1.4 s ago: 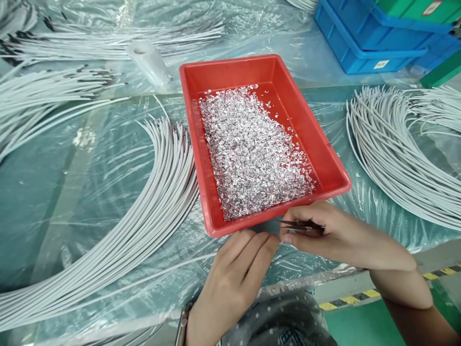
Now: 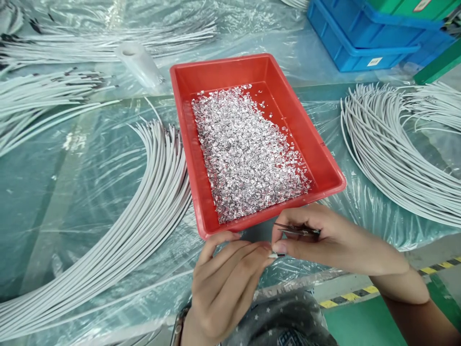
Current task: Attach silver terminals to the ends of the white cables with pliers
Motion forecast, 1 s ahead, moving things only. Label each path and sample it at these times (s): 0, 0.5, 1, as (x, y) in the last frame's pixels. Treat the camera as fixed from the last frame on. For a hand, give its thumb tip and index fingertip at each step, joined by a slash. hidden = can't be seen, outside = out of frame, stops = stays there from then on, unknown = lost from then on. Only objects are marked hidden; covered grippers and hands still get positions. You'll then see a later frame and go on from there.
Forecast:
small dark pliers: (300, 232) (303, 239) (300, 247)
single white cable: (134, 293) (104, 312) (102, 313)
left hand: (262, 256)/(272, 257) (252, 252)/(258, 252) (253, 250)/(259, 255)
right hand: (273, 247)/(280, 251) (266, 258)/(270, 246) (269, 252)/(267, 252)

